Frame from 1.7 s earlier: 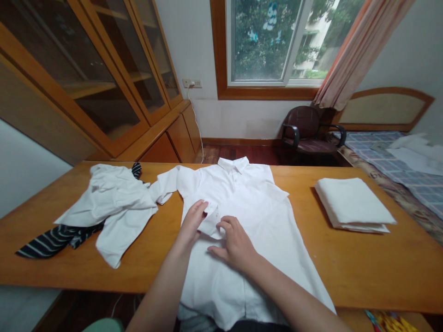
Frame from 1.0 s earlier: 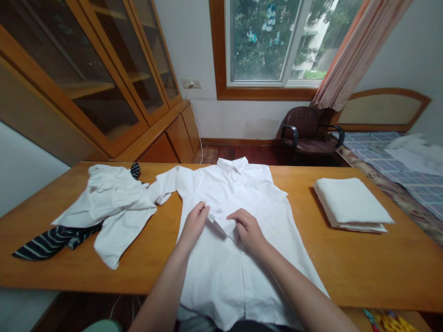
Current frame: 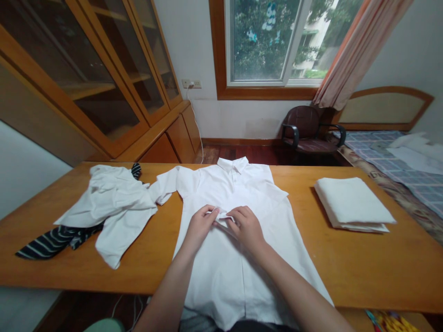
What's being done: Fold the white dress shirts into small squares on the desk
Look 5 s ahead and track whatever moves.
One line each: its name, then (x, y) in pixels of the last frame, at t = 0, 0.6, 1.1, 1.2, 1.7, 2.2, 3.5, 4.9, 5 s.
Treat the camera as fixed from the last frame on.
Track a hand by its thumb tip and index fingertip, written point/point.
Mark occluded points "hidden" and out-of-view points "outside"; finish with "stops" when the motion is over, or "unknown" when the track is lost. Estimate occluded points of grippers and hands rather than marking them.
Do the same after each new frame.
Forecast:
left hand: (220, 210)/(220, 213) (219, 214)/(219, 218) (219, 215)/(219, 218) (220, 215)/(220, 219) (220, 218)/(220, 222) (220, 220)/(221, 224) (221, 228)/(223, 227) (224, 220)/(224, 220) (224, 220)/(224, 220)

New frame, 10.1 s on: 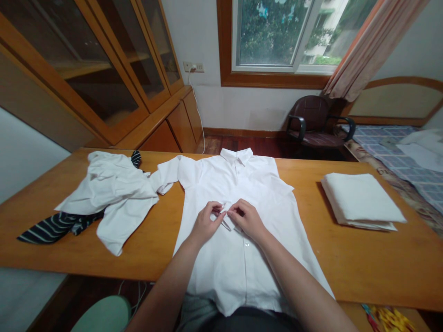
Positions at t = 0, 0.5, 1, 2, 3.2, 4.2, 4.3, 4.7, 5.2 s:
left hand: (223, 213)/(221, 207) (223, 213)/(221, 207) (223, 213)/(221, 207) (223, 213)/(223, 209) (218, 214)/(221, 212) (189, 248)/(185, 236) (195, 245)/(190, 233) (201, 237)/(196, 225) (201, 257)/(204, 231)
right hand: (229, 212)/(230, 214) (229, 211)/(230, 214) (229, 211)/(230, 214) (229, 211)/(229, 215) (235, 208)/(232, 209) (287, 193)/(286, 182) (289, 191)/(286, 187) (296, 184)/(293, 182) (299, 191)/(294, 190)

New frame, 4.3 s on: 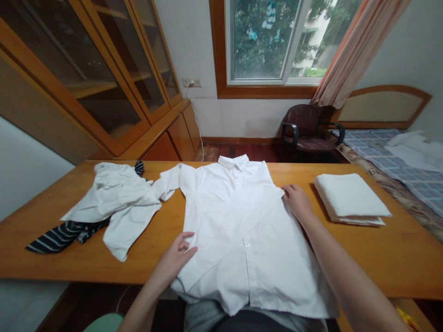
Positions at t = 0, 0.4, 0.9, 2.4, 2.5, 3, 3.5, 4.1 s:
white button-up dress shirt: (243, 227) (250, 224) (251, 224) (250, 225) (251, 225) (246, 216) stops
left hand: (198, 247)/(193, 237) (203, 238)/(198, 228) (203, 259)/(205, 235) (228, 221)/(228, 205) (228, 220)/(228, 204) (226, 210)/(226, 196) (229, 231)/(235, 216) (224, 241)/(230, 226)
right hand: (285, 193)/(282, 189) (291, 186)/(288, 184) (294, 193)/(290, 192) (278, 193)/(277, 184) (279, 192)/(278, 183) (253, 205)/(251, 193) (258, 197)/(256, 186) (288, 212)/(288, 200)

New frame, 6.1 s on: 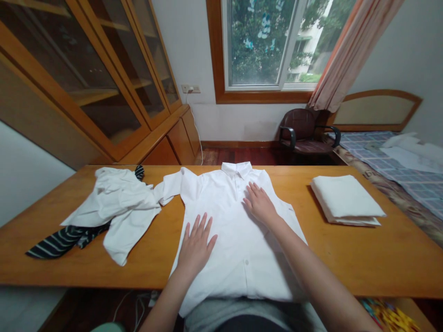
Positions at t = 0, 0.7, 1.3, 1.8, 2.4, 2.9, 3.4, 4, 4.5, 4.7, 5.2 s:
left hand: (214, 236)/(214, 218) (227, 193)/(227, 186) (226, 183)/(219, 175) (242, 171)/(241, 169) (245, 169)/(245, 163) (238, 174)/(241, 168) (229, 189)/(225, 178) (239, 194)/(238, 183) (238, 192)/(236, 181) unknown
right hand: (245, 200)/(247, 187) (243, 192)/(244, 183) (252, 181)/(255, 173) (252, 180)/(251, 175) (252, 182)/(257, 173) (260, 180)/(264, 173) (238, 191)/(243, 180) (246, 191)/(248, 181) (271, 188)/(272, 180) (255, 195)/(255, 184) (261, 197)/(264, 186)

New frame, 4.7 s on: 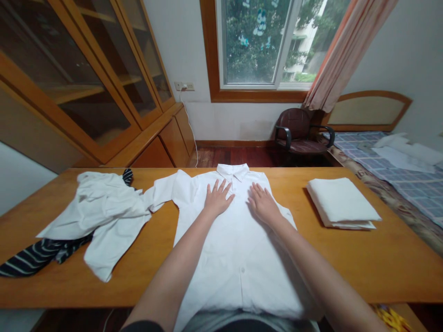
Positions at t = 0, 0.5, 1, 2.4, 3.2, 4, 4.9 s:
right hand: (250, 199)/(251, 187) (257, 201)/(260, 189) (258, 198)/(260, 188) (249, 203)/(251, 191) (246, 205)/(245, 193) (259, 200)/(260, 189) (264, 197)/(261, 190)

